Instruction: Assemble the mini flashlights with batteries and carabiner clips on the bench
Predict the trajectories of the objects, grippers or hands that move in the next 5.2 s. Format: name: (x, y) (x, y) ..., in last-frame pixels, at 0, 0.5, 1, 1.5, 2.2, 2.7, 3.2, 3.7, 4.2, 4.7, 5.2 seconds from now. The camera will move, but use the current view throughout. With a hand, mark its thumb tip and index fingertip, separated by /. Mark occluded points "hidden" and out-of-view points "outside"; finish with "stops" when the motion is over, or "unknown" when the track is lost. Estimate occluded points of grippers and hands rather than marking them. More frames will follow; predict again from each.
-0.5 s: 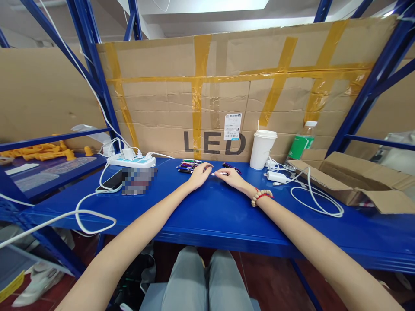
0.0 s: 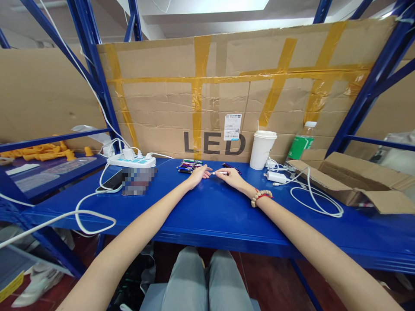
silver mini flashlight: (219, 173) (218, 173) (218, 174) (218, 174) (218, 174) (218, 174) (216, 173) (219, 172) (225, 169) stops
left hand: (206, 164)/(213, 171) (207, 164)/(214, 171) (207, 164)/(214, 171) (207, 164)/(214, 171) (207, 164)/(214, 171) (208, 164)/(214, 172) (207, 165)/(214, 172) (194, 171)/(195, 167) (192, 173)/(194, 172) (212, 179)/(214, 176) (213, 177)/(210, 177)
right hand: (215, 173)/(213, 174) (216, 173)/(213, 175) (214, 174)/(213, 177) (215, 173)/(213, 175) (215, 174)/(213, 176) (215, 173)/(213, 175) (218, 168)/(214, 174) (227, 175)/(222, 174) (226, 175)/(225, 174) (216, 172)/(214, 174) (215, 177)/(214, 178)

